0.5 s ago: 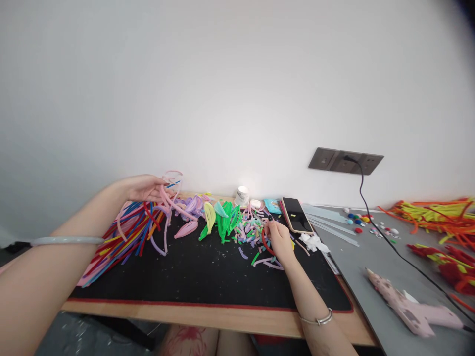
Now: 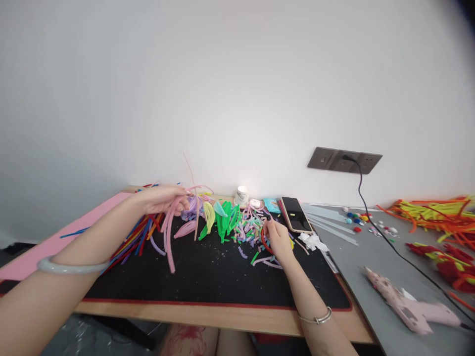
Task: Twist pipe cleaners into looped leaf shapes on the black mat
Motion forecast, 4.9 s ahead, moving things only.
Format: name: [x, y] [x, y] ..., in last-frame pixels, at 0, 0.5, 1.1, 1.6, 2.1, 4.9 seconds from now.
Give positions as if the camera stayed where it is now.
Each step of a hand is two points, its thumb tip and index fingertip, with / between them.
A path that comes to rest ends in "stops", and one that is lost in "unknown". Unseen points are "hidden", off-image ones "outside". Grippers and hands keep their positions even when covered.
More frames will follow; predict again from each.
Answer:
bunch of pink pipe cleaners: [173, 210] [176, 210] [107, 196] [121, 213] [126, 207] [168, 206]
single pink pipe cleaner: [197, 205] [207, 194] [205, 209] [168, 208] [162, 221] [162, 221]
bundle of multicolored pipe cleaners: [135, 235] [135, 235] [135, 235] [135, 235] [135, 235] [124, 228]
left hand: [193, 195]/[190, 196] [200, 201]/[204, 196] [134, 173]/[137, 171] [142, 200]/[154, 192] [152, 191]/[154, 193] [111, 213]/[119, 205]
right hand: [269, 220]/[268, 235] [251, 221]/[249, 223] [201, 197]/[197, 203] [168, 205]/[165, 206] [187, 208]/[184, 208] [160, 200]/[161, 205]

